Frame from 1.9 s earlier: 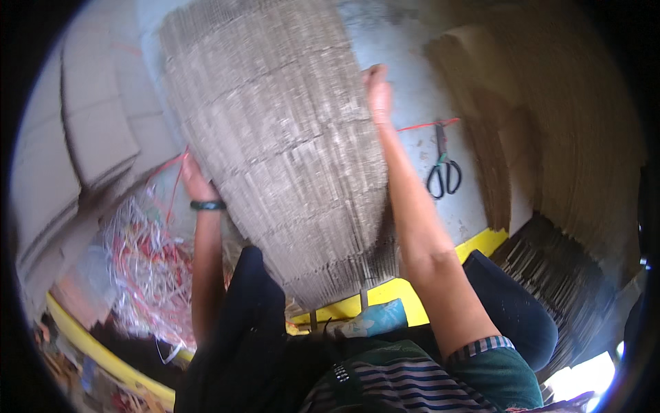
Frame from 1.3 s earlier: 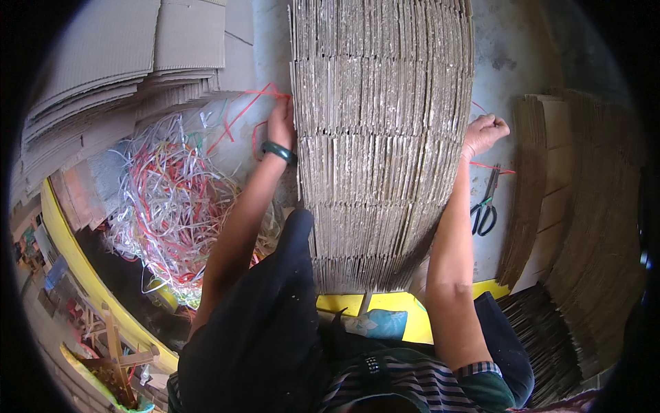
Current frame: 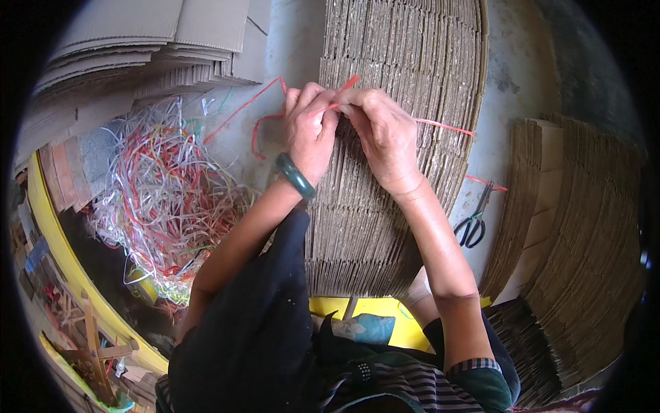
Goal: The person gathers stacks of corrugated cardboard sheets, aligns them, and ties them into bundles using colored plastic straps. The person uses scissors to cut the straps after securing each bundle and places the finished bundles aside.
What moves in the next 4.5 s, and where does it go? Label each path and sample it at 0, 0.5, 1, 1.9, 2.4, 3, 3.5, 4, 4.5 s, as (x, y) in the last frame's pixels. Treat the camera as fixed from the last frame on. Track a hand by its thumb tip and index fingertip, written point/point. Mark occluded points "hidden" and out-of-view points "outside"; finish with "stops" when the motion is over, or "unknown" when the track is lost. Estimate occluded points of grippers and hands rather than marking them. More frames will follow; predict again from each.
red plastic strap: (376, 112) (400, 115) (378, 110) (347, 108) (349, 106) (334, 102) (343, 104) (344, 107) (326, 102)
left hand: (335, 106)/(340, 99) (336, 104)/(342, 101) (338, 102)/(340, 102) (334, 107)/(332, 100) (322, 102)/(311, 106) (300, 85)/(314, 99) (305, 84)/(315, 95) (325, 96)/(328, 94) (314, 100)/(314, 101)
right hand: (342, 111)/(343, 99) (320, 108)/(319, 97) (413, 92)/(437, 53) (352, 109)/(343, 108) (372, 116)/(368, 107) (344, 100)/(349, 106) (356, 92)/(363, 101) (311, 85)/(312, 80) (331, 102)/(334, 95)

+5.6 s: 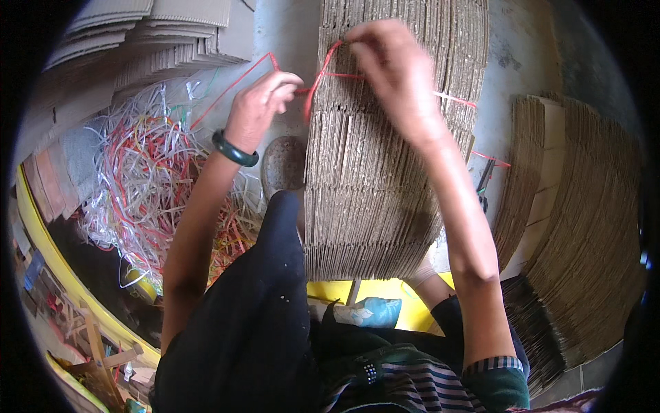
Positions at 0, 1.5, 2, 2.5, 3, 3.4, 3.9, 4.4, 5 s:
red plastic strap: (349, 75) (383, 80) stops
red plastic strap: (489, 158) (482, 138) (418, 156) (405, 148) (366, 141) (337, 139) (320, 143) (313, 140) (295, 138)
left hand: (294, 96)/(294, 86) (268, 94)/(285, 97) (322, 120)/(334, 120) (343, 154)/(336, 139) (333, 133)/(332, 139) (325, 131)/(326, 134) (323, 139)/(326, 133) (324, 134)/(312, 129) (295, 118)/(312, 126)
right hand: (367, 50)/(369, 38) (493, 140)/(492, 144) (368, 180)/(366, 174) (315, 161)/(312, 156) (390, 150)/(394, 143) (350, 145)/(355, 136) (342, 153)/(340, 139) (345, 139)/(341, 127) (333, 152)/(340, 144)

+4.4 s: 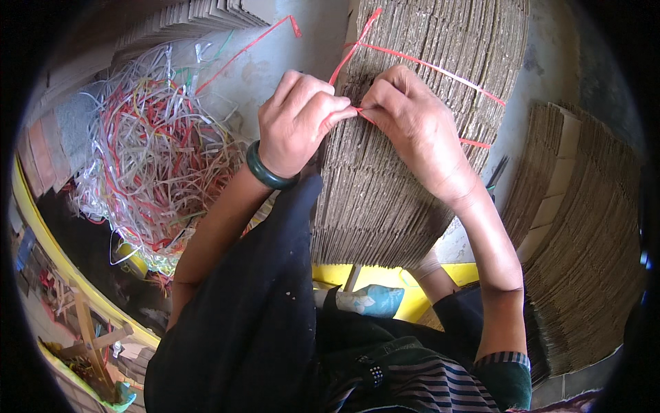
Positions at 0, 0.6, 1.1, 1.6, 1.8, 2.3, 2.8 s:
red plastic strap: (363, 112) (343, 107) (355, 110) (415, 124) (450, 136) (339, 109) (448, 137)
left hand: (348, 109)/(337, 102) (316, 89)/(332, 100) (315, 78)/(324, 96) (322, 85)/(328, 97) (337, 105)/(336, 103) (330, 113)/(323, 110) (336, 110)/(335, 102)
right hand: (372, 117)/(370, 104) (359, 130)/(366, 123) (371, 124)/(379, 113) (313, 123)/(315, 116) (335, 96)/(333, 87) (352, 128)/(350, 118) (356, 113)/(350, 102)

